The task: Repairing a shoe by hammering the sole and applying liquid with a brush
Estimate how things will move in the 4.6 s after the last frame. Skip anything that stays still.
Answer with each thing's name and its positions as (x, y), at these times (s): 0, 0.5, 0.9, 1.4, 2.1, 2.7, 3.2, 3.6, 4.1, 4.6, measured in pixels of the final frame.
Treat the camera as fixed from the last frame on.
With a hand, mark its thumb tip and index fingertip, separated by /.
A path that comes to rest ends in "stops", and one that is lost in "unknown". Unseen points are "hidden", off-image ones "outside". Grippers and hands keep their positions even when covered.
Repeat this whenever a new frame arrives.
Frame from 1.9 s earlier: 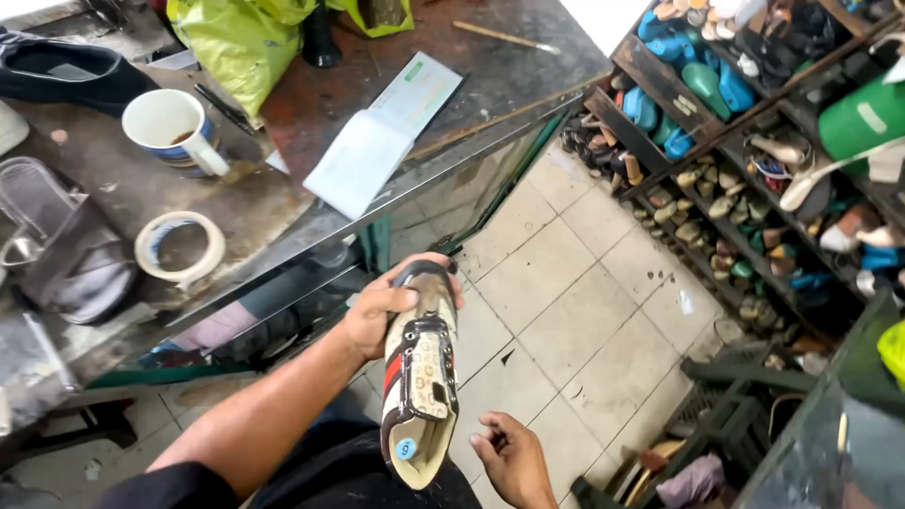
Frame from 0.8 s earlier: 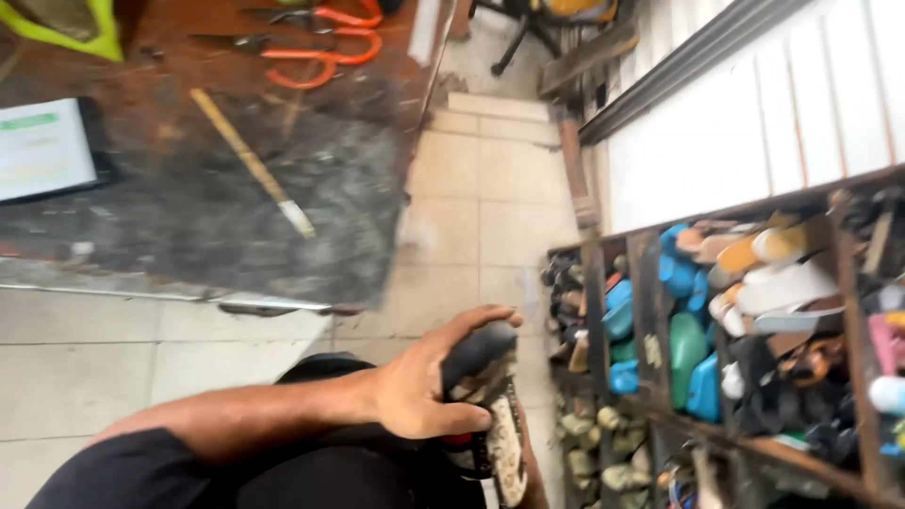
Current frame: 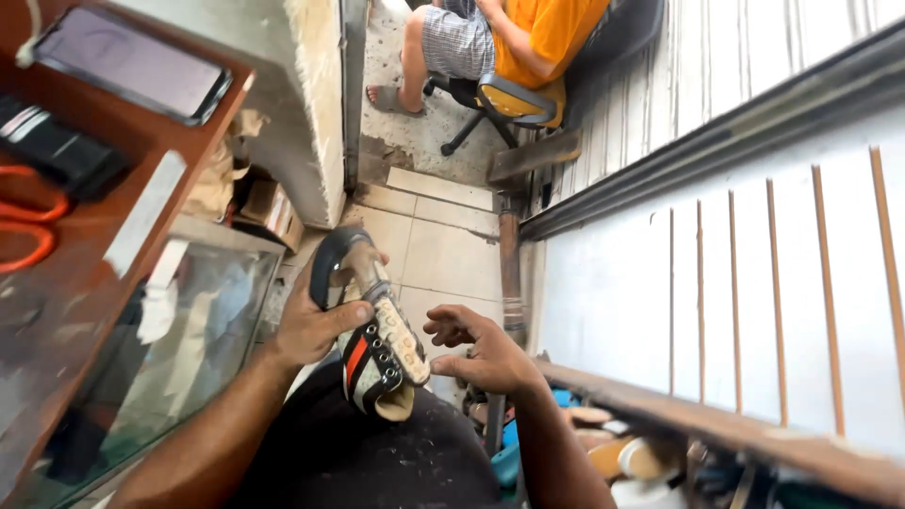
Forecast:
beige and brown sneaker with red stripe: (371, 328) (476, 89) outside outside outside outside outside outside outside outside
left hand: (372, 314)/(368, 255) (477, 73)/(456, 16) outside outside outside outside outside outside outside outside
right hand: (431, 374)/(430, 314) (493, 182)/(478, 154) (529, 83)/(518, 65) (530, 24)/(526, 3) outside outside outside outside outside outside

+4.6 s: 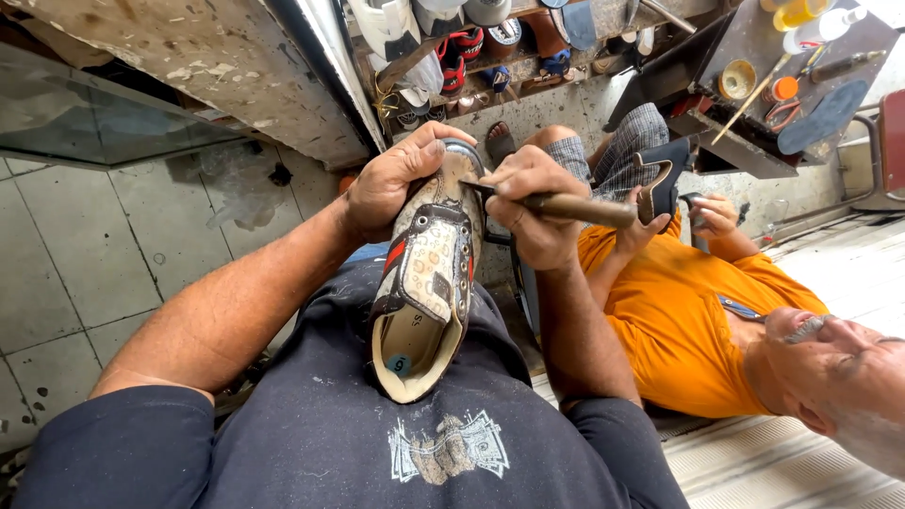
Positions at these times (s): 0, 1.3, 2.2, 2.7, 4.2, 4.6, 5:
beige and brown sneaker with red stripe: (427, 269) (424, 270) (459, 258) (465, 267) (462, 281) stops
wooden-handled knife: (552, 204) (546, 208) (595, 188) (586, 199) (592, 201) (575, 216) (574, 209)
left hand: (444, 146)/(473, 141) (433, 149)/(463, 143) (477, 120)/(498, 113) (497, 130)/(518, 131) (501, 156)/(508, 160) (493, 153)/(498, 160) (494, 148)/(499, 156)
right hand: (492, 195)/(508, 192) (489, 186)/(505, 189) (533, 178)/(559, 166) (521, 175)/(544, 173) (531, 183)/(550, 185) (516, 188)/(535, 191) (515, 181)/(535, 187)

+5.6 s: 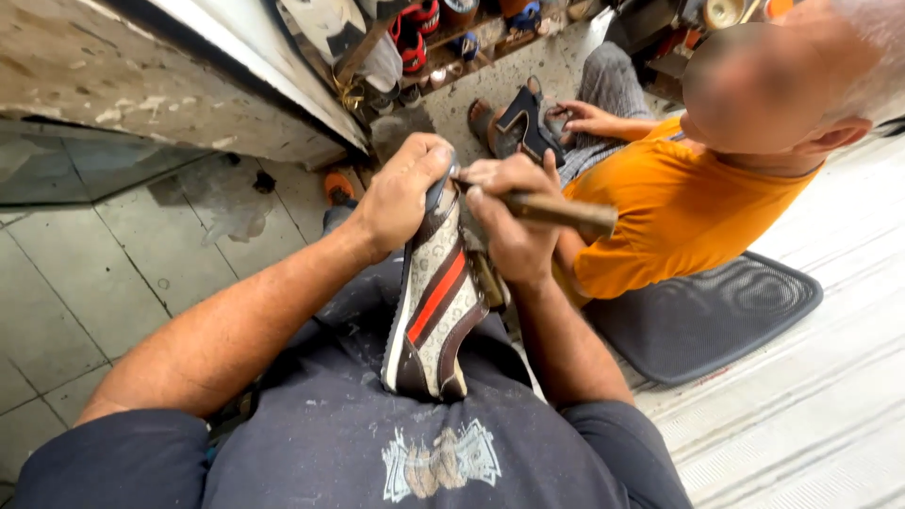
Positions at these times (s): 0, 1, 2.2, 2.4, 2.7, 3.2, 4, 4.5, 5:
beige and brown sneaker with red stripe: (434, 290) (425, 273) (427, 282) (428, 288) (430, 293) (427, 298) (421, 293) stops
wooden-handled knife: (537, 205) (532, 233) (576, 215) (572, 199) (564, 193) (561, 196) (536, 208) (535, 201) (533, 191)
left hand: (447, 155)/(456, 160) (423, 132)/(451, 124) (442, 143)/(478, 127) (447, 146)/(479, 133) (449, 153)/(473, 141) (440, 152)/(465, 136) (432, 151)/(452, 136) (429, 144)/(449, 128) (425, 149)/(445, 133)
right hand: (470, 186)/(492, 190) (492, 218)/(507, 235) (495, 204)/(525, 185) (480, 185)/(515, 175) (483, 178)/(513, 173) (479, 175)/(509, 174) (455, 178)/(483, 179) (453, 175)/(482, 178) (443, 180)/(469, 182)

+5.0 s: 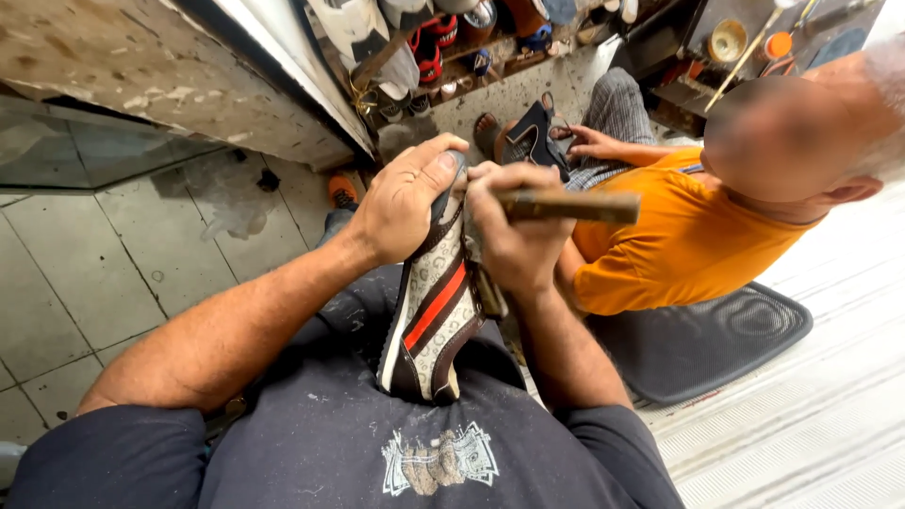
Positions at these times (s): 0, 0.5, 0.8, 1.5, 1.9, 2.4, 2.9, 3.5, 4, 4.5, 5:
left hand: (450, 157)/(468, 143) (454, 159)/(474, 149) (449, 164)/(471, 153) (460, 164)/(480, 154) (461, 165)/(481, 157) (464, 164)/(483, 154) (468, 160)/(487, 152) (472, 154)/(491, 144) (470, 154)/(487, 147) (470, 159)/(491, 153) (466, 162)/(491, 156)
right hand: (465, 188)/(491, 190) (469, 193)/(496, 195) (478, 189)/(503, 191) (486, 184)/(513, 187) (486, 186)/(514, 189) (487, 184)/(512, 190) (490, 183)/(515, 187) (487, 182)/(513, 186) (483, 185)/(510, 188) (483, 191)/(511, 196) (487, 198)/(516, 197)

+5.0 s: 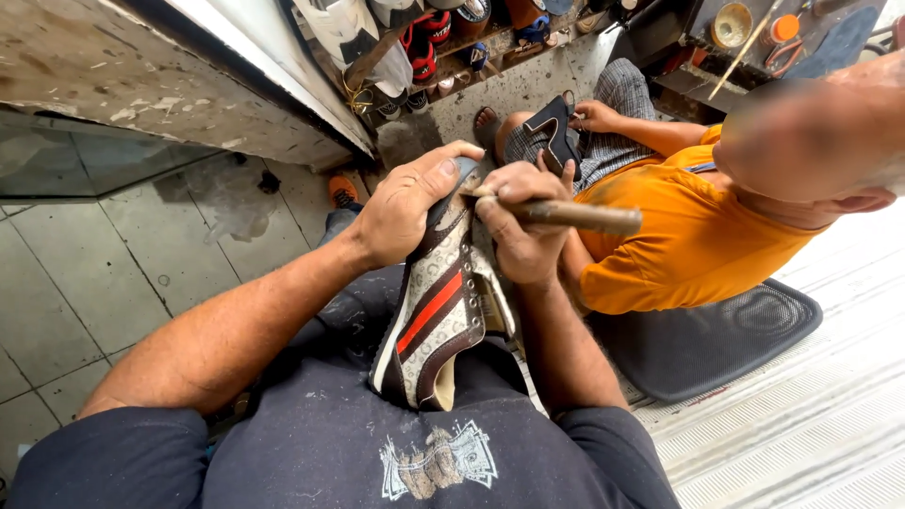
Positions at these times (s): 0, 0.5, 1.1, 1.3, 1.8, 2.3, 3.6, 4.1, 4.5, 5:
beige and brown sneaker with red stripe: (431, 293) (429, 296) (427, 297) (428, 300) (423, 299) (424, 294) (420, 289) (422, 276) (420, 254) (420, 261)
wooden-handled knife: (552, 212) (556, 224) (549, 215) (550, 220) (538, 237) (533, 235) (532, 231) (562, 245) (550, 188) (521, 188)
left hand: (458, 163)/(484, 155) (450, 152)/(485, 155) (447, 158)/(479, 165) (449, 157)/(481, 165) (443, 158)/(473, 165) (443, 156)/(472, 163) (444, 155)/(475, 157) (443, 145)/(473, 144) (433, 128)/(461, 120) (422, 123)/(446, 120)
right hand: (481, 200)/(510, 198) (486, 211)/(506, 206) (482, 208)/(498, 203) (481, 215)/(495, 211) (475, 215)/(490, 213) (463, 219)/(484, 216) (461, 217)/(477, 218) (488, 232)/(506, 225) (467, 176)/(497, 169) (446, 167)/(467, 174)

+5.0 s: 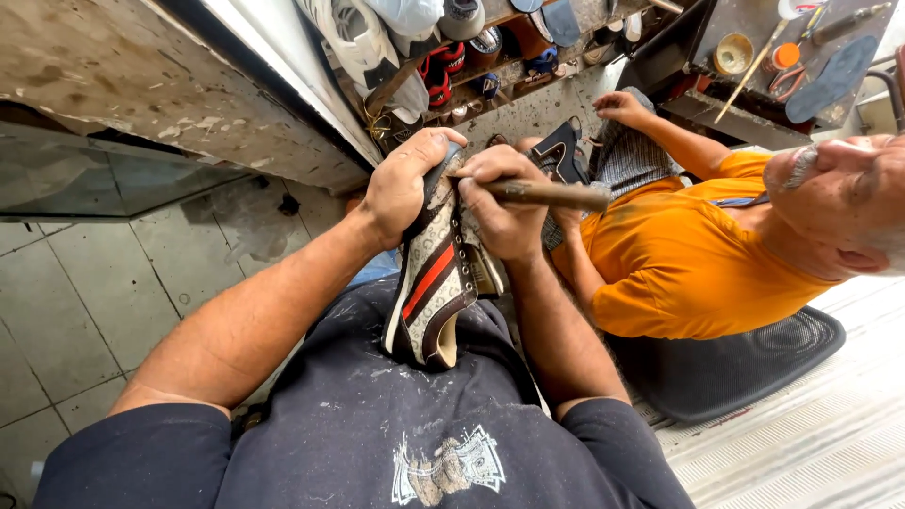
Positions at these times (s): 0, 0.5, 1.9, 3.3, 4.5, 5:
left hand: (437, 135)/(459, 132) (439, 141)/(460, 138) (439, 145)/(456, 145) (442, 154)/(458, 152) (446, 158)/(468, 152) (444, 157)/(467, 151)
right hand: (460, 173)/(480, 179) (458, 171)/(480, 176) (464, 174)/(485, 176) (453, 188)/(472, 191) (479, 178)/(500, 183) (475, 177)/(500, 183)

